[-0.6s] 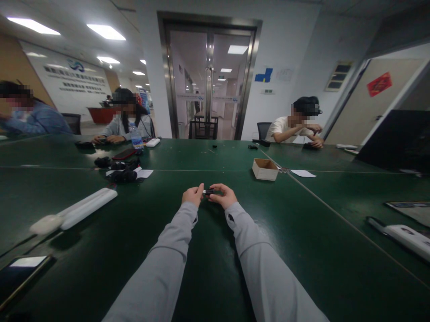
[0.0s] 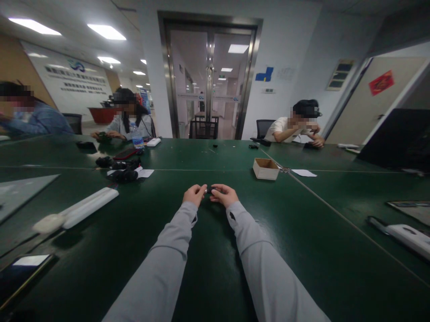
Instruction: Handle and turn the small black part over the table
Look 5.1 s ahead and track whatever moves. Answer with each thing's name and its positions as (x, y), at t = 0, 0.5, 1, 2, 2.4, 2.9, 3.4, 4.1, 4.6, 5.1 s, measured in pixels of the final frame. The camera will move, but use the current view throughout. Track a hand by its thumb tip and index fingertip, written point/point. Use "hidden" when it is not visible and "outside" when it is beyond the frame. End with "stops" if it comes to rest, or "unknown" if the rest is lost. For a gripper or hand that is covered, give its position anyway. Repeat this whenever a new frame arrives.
left hand: (205, 185)/(204, 194) (205, 184)/(205, 191) (207, 189)/(206, 184) (206, 189)/(205, 184) (204, 188)/(205, 184) (205, 189)/(206, 185) stops

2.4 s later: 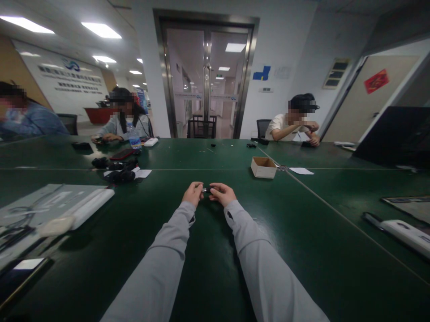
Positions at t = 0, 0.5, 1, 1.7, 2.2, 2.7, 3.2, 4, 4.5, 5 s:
left hand: (202, 187)/(202, 183) (202, 188)/(204, 185) (202, 188)/(205, 186) (203, 188)/(205, 184) (203, 187)/(206, 185) (204, 187)/(206, 185) (204, 188)/(206, 185) (204, 188)/(207, 185) (206, 191)/(207, 187) (208, 192)/(206, 191)

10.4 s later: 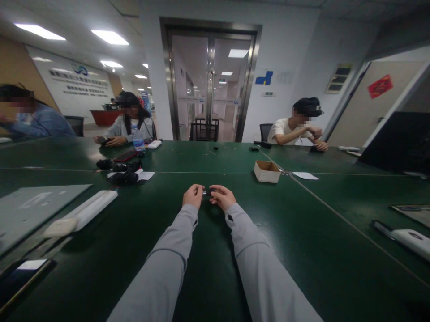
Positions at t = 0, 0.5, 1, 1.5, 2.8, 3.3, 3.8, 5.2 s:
left hand: (201, 188)/(204, 189) (202, 189)/(205, 191) (202, 189)/(205, 191) (202, 189)/(204, 191) (204, 189)/(204, 190) (203, 186)/(202, 194) (202, 185)/(201, 195) (209, 193)/(206, 189)

